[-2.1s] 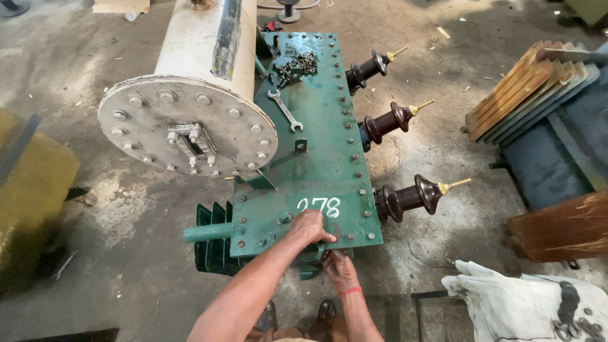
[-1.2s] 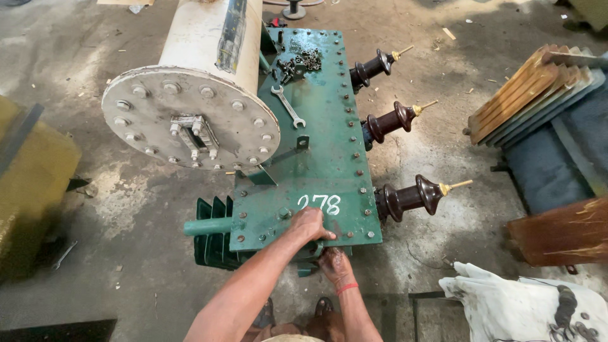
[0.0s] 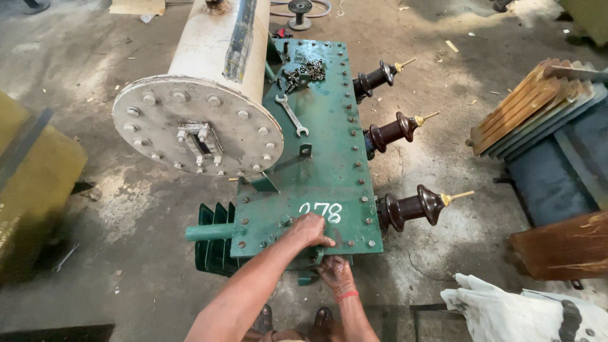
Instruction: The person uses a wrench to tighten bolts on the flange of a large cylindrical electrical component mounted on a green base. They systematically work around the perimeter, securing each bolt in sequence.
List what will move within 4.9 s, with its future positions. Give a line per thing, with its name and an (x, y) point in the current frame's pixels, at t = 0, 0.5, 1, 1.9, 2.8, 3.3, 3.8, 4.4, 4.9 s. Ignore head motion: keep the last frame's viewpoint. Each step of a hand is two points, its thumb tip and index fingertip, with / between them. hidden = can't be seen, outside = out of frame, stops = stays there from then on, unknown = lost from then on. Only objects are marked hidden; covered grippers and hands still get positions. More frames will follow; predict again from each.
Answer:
left hand: (332, 246)/(317, 234) (336, 246)/(320, 236) (340, 235)/(333, 245) (356, 240)/(337, 228) (355, 244)/(333, 230) stops
right hand: (337, 245)/(325, 238) (338, 240)/(330, 238) (343, 260)/(338, 266) (351, 248)/(347, 243) (353, 249)/(348, 245) (352, 248)/(349, 246) (348, 250)/(346, 249) stops

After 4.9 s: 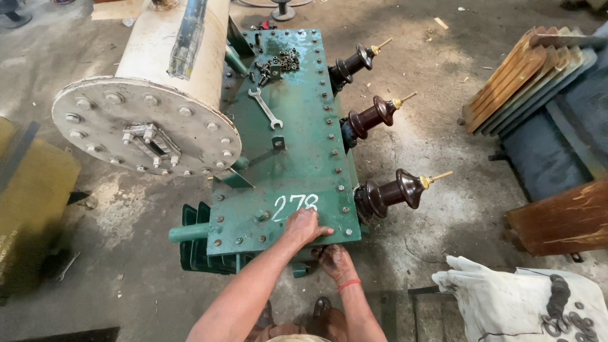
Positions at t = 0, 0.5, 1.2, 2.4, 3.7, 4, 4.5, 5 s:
left hand: (332, 234)/(311, 223) (331, 235)/(311, 223) (331, 233)/(310, 221) (333, 239)/(312, 225) (347, 222)/(332, 224) (351, 226)/(327, 221) (351, 227)/(330, 225) (350, 230)/(330, 225)
right hand: (331, 237)/(326, 238) (329, 241)/(327, 237) (328, 238)/(321, 235) (332, 245)/(328, 239) (357, 233)/(354, 232) (346, 235)/(343, 234) (348, 235)/(344, 230) (345, 231)/(341, 231)

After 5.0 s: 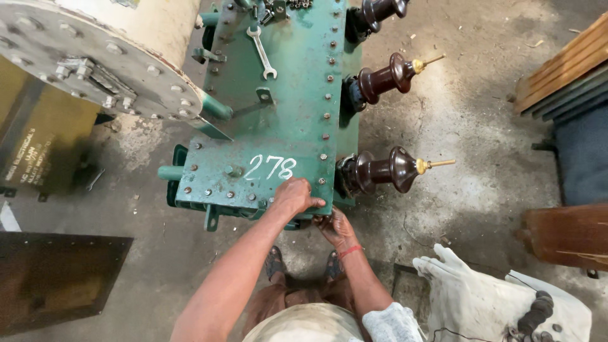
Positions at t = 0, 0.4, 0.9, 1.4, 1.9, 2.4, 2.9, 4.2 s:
left hand: (324, 205)/(307, 195) (324, 206)/(306, 196) (325, 205)/(306, 196) (324, 206)/(304, 196) (325, 204)/(304, 195) (325, 204)/(305, 195) (325, 204)/(305, 191) (310, 204)/(316, 215)
right hand: (327, 203)/(323, 201) (327, 202)/(322, 202) (325, 205)/(324, 206) (324, 201)/(318, 203) (324, 206)/(321, 200) (326, 201)/(321, 201) (324, 200)/(319, 200) (346, 206)/(340, 209)

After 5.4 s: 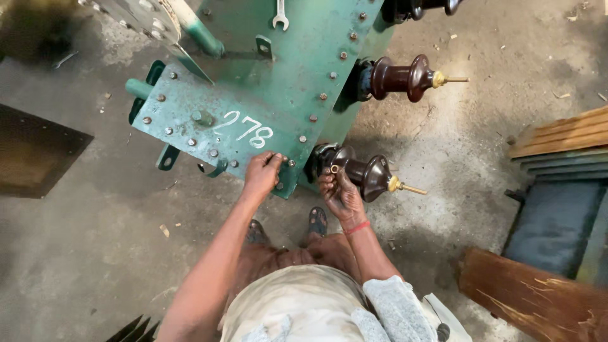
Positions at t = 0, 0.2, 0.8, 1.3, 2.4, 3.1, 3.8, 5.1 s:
brass-coloured hex nut: (334, 169) (319, 157) (279, 127) (279, 127) (252, 127) (253, 101) (246, 99) (246, 99)
handful of dark steel nuts: (269, 177) (271, 173) (282, 175) hidden hidden hidden hidden hidden
small steel hex nut: hidden hidden (289, 180) (317, 170) (322, 186) (322, 187) hidden hidden
left hand: (278, 156)/(283, 163) (268, 162)/(275, 165) (284, 167)/(282, 171) (285, 143)/(284, 146) (241, 130)/(255, 128) (251, 97)/(249, 99) (295, 150)/(277, 149) (299, 164)/(277, 147)
right hand: (339, 170)/(335, 169) (304, 150)/(309, 148) (288, 184)/(285, 173) (318, 169)/(319, 169) (323, 187)/(323, 188) (322, 187)/(323, 186) (311, 159)/(306, 153) (305, 152)/(299, 152)

